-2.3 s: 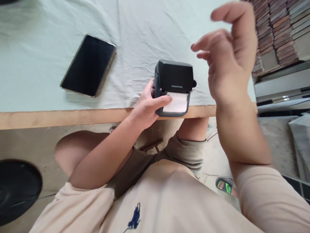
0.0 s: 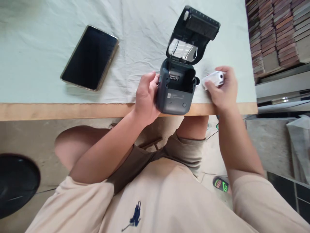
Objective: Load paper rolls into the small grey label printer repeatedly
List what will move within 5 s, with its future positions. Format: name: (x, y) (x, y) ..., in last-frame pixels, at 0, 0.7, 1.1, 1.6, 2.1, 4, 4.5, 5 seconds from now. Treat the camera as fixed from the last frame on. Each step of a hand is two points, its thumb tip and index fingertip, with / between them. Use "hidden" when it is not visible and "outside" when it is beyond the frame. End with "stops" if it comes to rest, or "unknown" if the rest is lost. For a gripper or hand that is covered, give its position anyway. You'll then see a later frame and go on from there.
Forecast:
white paper roll with narrow core: (213, 80) hidden hidden hidden (207, 84) (207, 84) (207, 84) (216, 78)
thin white paper roll with wide core: (197, 82) (202, 74) (218, 74) (176, 83) (179, 87) (241, 62) (199, 89) (200, 93)
left hand: (152, 58)/(170, 72) (142, 64)/(165, 71) (149, 58)/(170, 72) (168, 70)/(170, 76) (177, 94)/(172, 81) (157, 70)/(167, 73) (150, 61)/(166, 70) (147, 63)/(165, 68)
right hand: (208, 81)/(218, 70) (192, 82)/(205, 61) (203, 85)/(225, 47) (189, 88)/(182, 87) (220, 45)/outside (234, 70)/(239, 46) (189, 98)/(197, 82) (207, 84)/(218, 68)

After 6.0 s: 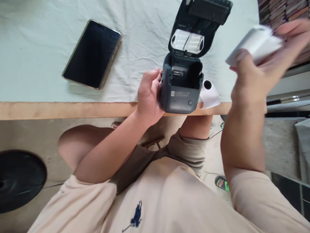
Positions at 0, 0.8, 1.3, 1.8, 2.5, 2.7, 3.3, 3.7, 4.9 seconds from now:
white paper roll with narrow core: (253, 47) (186, 68) (182, 79) (185, 83) (185, 99) (185, 99) (186, 83) hidden hidden
thin white paper roll with wide core: (209, 94) (209, 94) (209, 94) (209, 94) (209, 94) (209, 94) (209, 94) (209, 94) (215, 74)
left hand: (155, 52)/(173, 72) (164, 59)/(177, 75) (169, 66)/(177, 75) (184, 91)/(175, 75) (165, 74)/(171, 74) (165, 73)/(172, 70) (167, 58)/(175, 77) (161, 59)/(176, 75) (166, 58)/(181, 72)
right hand: (232, 53)/(259, 37) (183, 81)/(181, 75) (183, 86)/(185, 91) (249, 7)/outside (190, 90)/(187, 61) (194, 86)/(197, 60) (184, 88)/(180, 74) unknown

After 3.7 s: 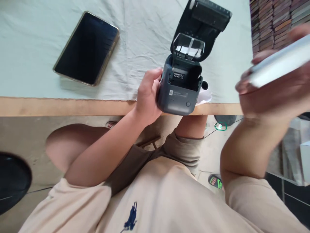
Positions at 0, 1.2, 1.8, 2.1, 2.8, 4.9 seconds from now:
small grey label printer: (179, 86) (181, 85) (181, 85) (185, 85) stops
thin white paper roll with wide core: (204, 92) (214, 75) (188, 87) (190, 90) (185, 100) (188, 80)
left hand: (162, 58)/(176, 75) (167, 57)/(181, 72) (187, 90)/(177, 75) (183, 99)/(176, 74) (173, 74)/(181, 67) (168, 68)/(180, 70)

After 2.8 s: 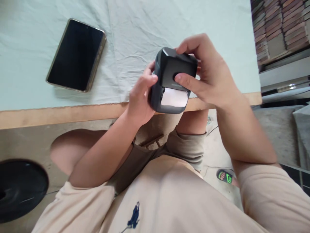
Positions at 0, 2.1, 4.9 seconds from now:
thin white paper roll with wide core: (174, 98) (181, 77) (179, 80)
left hand: (159, 72)/(167, 64) (156, 66)/(169, 66) (154, 69)/(117, 96)
right hand: (175, 80)/(174, 62) (186, 76)/(182, 54) (181, 80)/(176, 58)

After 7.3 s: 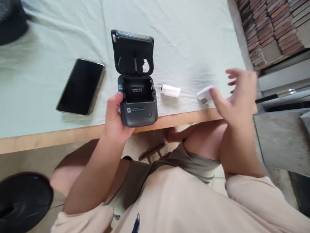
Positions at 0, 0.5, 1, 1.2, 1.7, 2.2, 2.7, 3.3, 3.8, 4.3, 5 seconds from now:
small grey label printer: (138, 100) (139, 100) (136, 103) (133, 102) (137, 101) (148, 102) (141, 99) (147, 96) (145, 100) (144, 99) (153, 104)
white paper roll with narrow core: (205, 95) (201, 82) (137, 98) (129, 97) (131, 93) (147, 89) (137, 97) (150, 104) (150, 115) (150, 115) (154, 99)
left hand: (122, 87)/(139, 89) (122, 89)/(138, 89) (124, 92)/(134, 92) (126, 95)/(129, 92) (121, 93)/(130, 93) (137, 95)/(136, 88) (132, 95)/(135, 89) (151, 116)/(135, 84) (126, 95)/(138, 88) unknown
right hand: (206, 91)/(216, 72) (183, 98)/(203, 71) (144, 98)/(143, 98) (137, 108)/(138, 110) (140, 96)/(135, 96) (149, 97)/(144, 94) (138, 106)/(135, 113) (164, 71)/(153, 44) (147, 103)/(147, 89) (151, 99)/(153, 82) (161, 100)/(151, 90)

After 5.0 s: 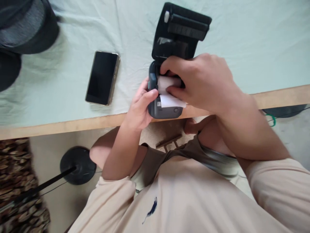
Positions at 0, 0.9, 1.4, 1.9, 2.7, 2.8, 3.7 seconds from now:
small grey label printer: (166, 91) (157, 87) (155, 87) (161, 88) (158, 91) (159, 92) (158, 88)
white paper roll with narrow core: (168, 85) (207, 51) stops
thin white paper roll with wide core: (189, 76) (189, 76) (183, 71) (177, 73) (163, 80) (165, 81) (159, 90)
left hand: (159, 87)/(161, 79) (141, 82)/(151, 83) (138, 82)/(146, 86) (151, 84)/(154, 78) (150, 85)/(150, 77) (152, 87)/(152, 77) (157, 95)/(153, 83)
right hand: (176, 86)/(164, 75) (206, 58)/(210, 48) (184, 80)/(180, 67) unknown

